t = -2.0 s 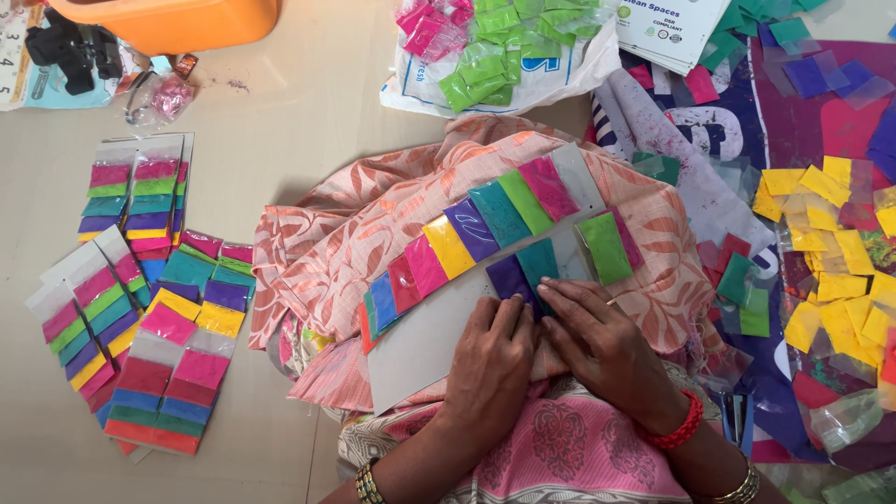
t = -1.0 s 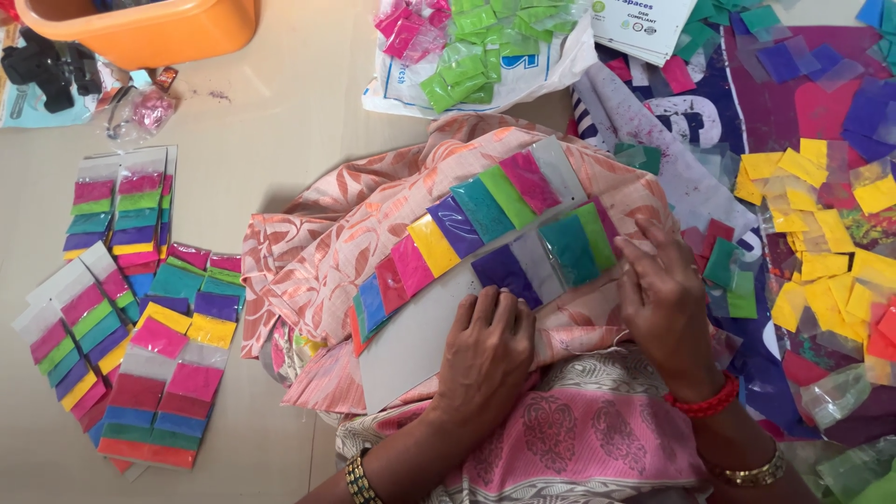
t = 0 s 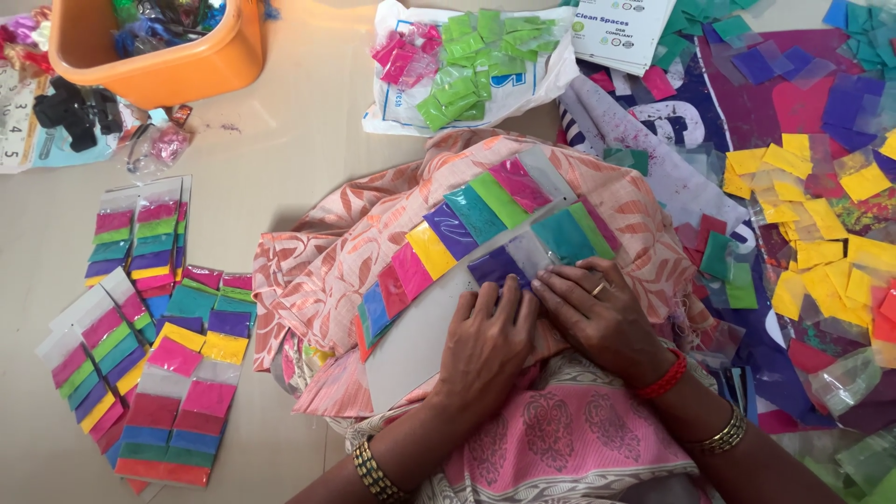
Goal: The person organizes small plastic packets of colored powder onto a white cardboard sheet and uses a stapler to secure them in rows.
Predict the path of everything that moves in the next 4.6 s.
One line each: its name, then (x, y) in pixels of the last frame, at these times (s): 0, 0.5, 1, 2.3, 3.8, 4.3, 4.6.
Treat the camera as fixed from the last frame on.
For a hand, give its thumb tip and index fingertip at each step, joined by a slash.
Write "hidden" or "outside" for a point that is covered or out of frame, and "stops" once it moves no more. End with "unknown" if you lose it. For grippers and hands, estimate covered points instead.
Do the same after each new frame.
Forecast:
blue stapler: (735, 392) (735, 392) (735, 392) (604, 312) (582, 281) (577, 292) (581, 294)
purple powder packet: (498, 274) (496, 260) (502, 261) (505, 251) (505, 246) (493, 252) (500, 254)
white cardboard sheet with packets: (473, 276) (473, 276) (473, 276) (467, 268) (463, 264) (453, 264) (463, 266)
left hand: (522, 329)/(521, 291) (521, 315)/(518, 270) (519, 311)/(518, 271) (528, 308)/(523, 254) (537, 308)/(526, 253) (552, 312)/(534, 239) (557, 321)/(537, 240)
right hand: (553, 311)/(537, 278) (729, 290)/(732, 275) (728, 379)/(748, 352) (609, 285)/(584, 302) (569, 250)/(563, 267) (565, 258)/(557, 268) (568, 263)/(564, 264)

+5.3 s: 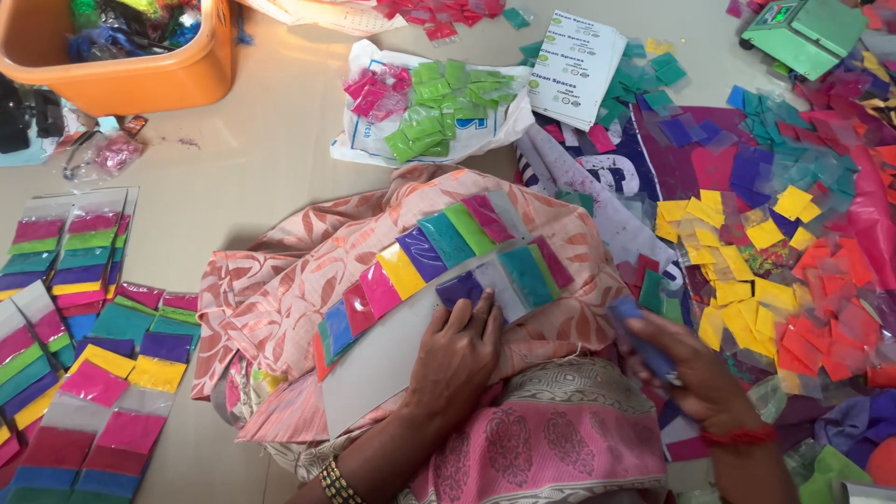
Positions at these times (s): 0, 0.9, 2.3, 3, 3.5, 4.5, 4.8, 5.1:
blue stapler: (644, 340) hidden hidden (663, 418) stops
yellow powder packet: hidden hidden (561, 271) (414, 343) (451, 313) stops
purple powder packet: (463, 294) (452, 303) (470, 290) (476, 280) (490, 271) (473, 289) stops
left hand: (489, 346)/(489, 301) (479, 351)/(481, 312) (501, 340)/(472, 289) (408, 328)/(399, 314) (455, 302)/(431, 285) (450, 312)/(430, 288) (460, 362)/(447, 328) (453, 359)/(446, 332)
right hand: (639, 322)/(622, 324) (649, 436)/(679, 419) (620, 286)/(613, 278) (481, 318)/(476, 280) (500, 308)/(487, 282) (491, 339)/(476, 306) stops

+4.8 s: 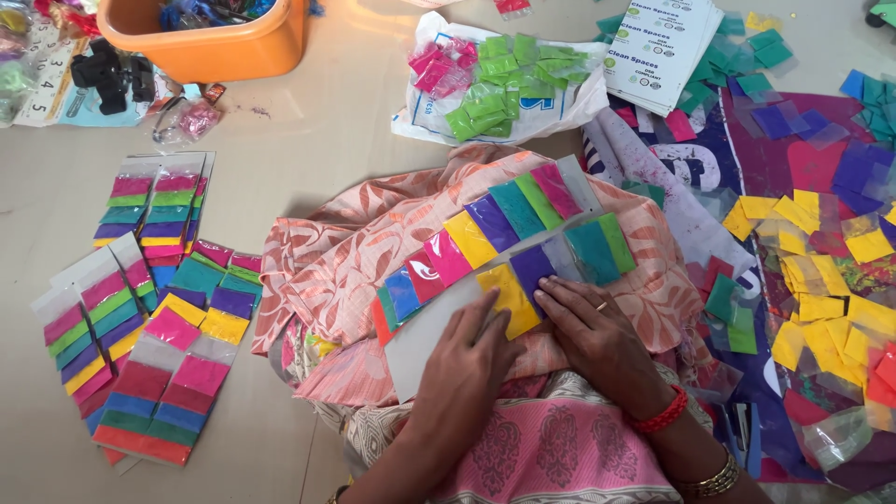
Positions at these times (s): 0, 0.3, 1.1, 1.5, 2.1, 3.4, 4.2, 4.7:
purple powder packet: (535, 274) (536, 275) (530, 272) (530, 271) (532, 274) (587, 259) stops
left hand: (517, 351)/(505, 314) (510, 346)/(503, 318) (511, 344)/(503, 315) (504, 346)/(504, 310) (510, 345)/(512, 307) (526, 343)/(526, 300) stops
right hand: (552, 331)/(540, 291) (553, 323)/(544, 289) (548, 324)/(537, 288) (548, 325)/(535, 288) (551, 330)/(523, 298) (597, 288)/(597, 254) (562, 331)/(550, 298) (561, 333)/(550, 298)

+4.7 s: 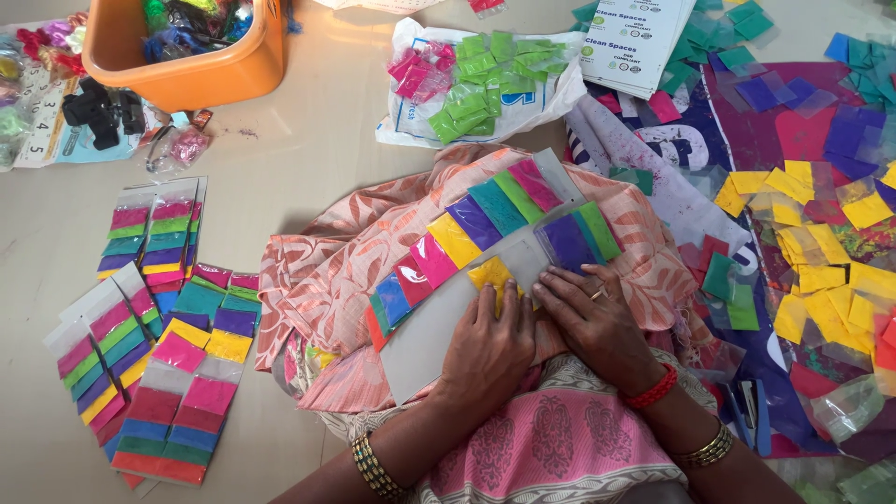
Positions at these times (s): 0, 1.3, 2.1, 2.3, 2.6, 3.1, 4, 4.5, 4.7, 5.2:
blue stapler: (749, 414) (749, 414) (749, 414) (750, 406) (806, 375) (562, 351) (511, 358) (488, 333) (494, 331) (504, 325)
left hand: (522, 331)/(519, 290) (531, 354)/(515, 294) (516, 328)/(512, 291) (516, 327)/(514, 290) (524, 331)/(516, 293) (529, 326)/(524, 280) (531, 322)/(527, 275) (537, 319)/(530, 273) (539, 318)/(533, 277) (562, 328)/(537, 290)
right hand: (551, 321)/(537, 286) (545, 317)/(530, 287) (720, 407)/(754, 370) (745, 397)/(762, 373) (848, 352)/(809, 336) (616, 340)/(632, 276) (589, 292)/(567, 303) (567, 271)/(563, 298) (568, 271)/(567, 296) (567, 277)/(573, 305)

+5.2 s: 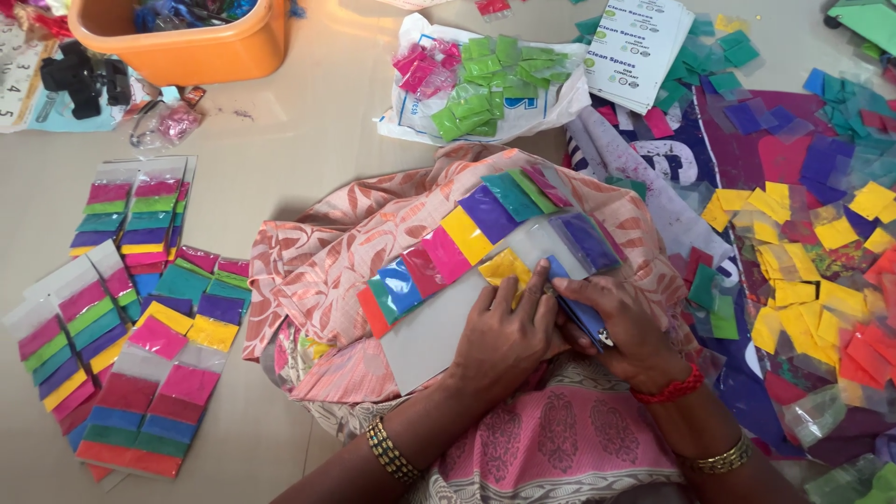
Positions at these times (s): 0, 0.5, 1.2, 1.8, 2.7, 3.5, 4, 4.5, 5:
blue stapler: (577, 304) (569, 305) (727, 356) hidden hidden hidden hidden (716, 402) hidden
yellow powder packet: (508, 276) (501, 276) (497, 286) (497, 281) (499, 307) (506, 278) (532, 278) (530, 276) (539, 264)
pink powder packet: (658, 123) (658, 123) (658, 123) (658, 123) (655, 137) (667, 165) (622, 232) (472, 319) (509, 289)
white cardboard sheet with packets: (483, 274) (473, 278) (497, 260) stops
left hand: (560, 328)/(539, 291) (552, 336)/(538, 294) (528, 317)/(520, 309) (527, 325)/(526, 303) (532, 329)/(524, 334) (544, 330)/(535, 304) (554, 321)/(554, 300) (464, 324)/(449, 303) (502, 294)/(480, 269)
right hand: (567, 281)/(570, 308) (567, 328)/(555, 289) (706, 358)/(739, 351) (705, 359)/(719, 358) (629, 172)/(634, 157) (688, 162)/(694, 163) (676, 230)/(681, 224) (529, 306)/(535, 265) (559, 289)/(547, 265)

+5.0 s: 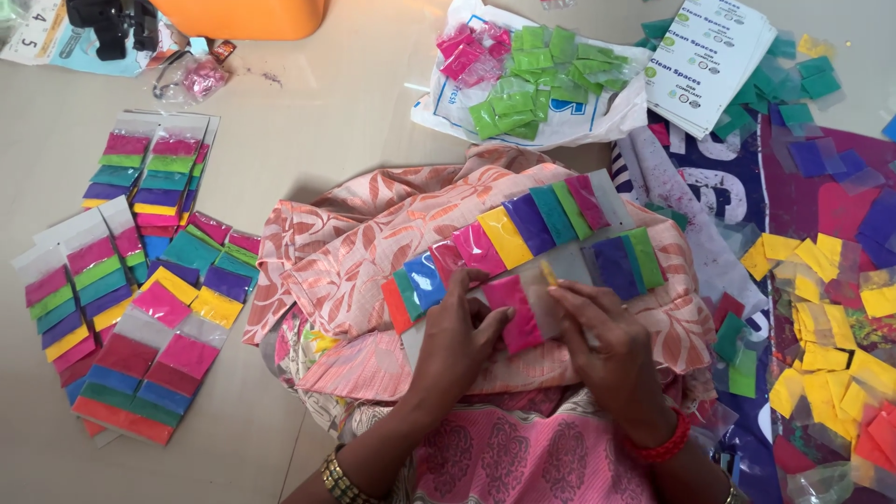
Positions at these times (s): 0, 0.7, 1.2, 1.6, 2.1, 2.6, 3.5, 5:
yellow powder packet: (552, 284) (536, 299) (534, 298) (537, 295) (535, 293) (536, 294) (540, 290) (596, 265)
pink powder packet: (514, 314) (509, 314) (504, 312) (507, 309) (505, 306) (507, 307) (503, 299) (514, 298)
left hand: (508, 310)/(488, 279) (495, 320)/(470, 295) (513, 352)/(498, 317) (518, 352)/(506, 310) (518, 346)/(508, 309) (518, 348)/(507, 312) (513, 349)/(515, 307) (531, 341)/(531, 302)
right hand: (568, 314)/(559, 287) (538, 346)/(530, 305) (540, 346)/(529, 305) (547, 350)/(527, 313) (552, 344)/(534, 307) (545, 345)/(535, 305) (559, 347)/(530, 310) (569, 332)/(556, 300)

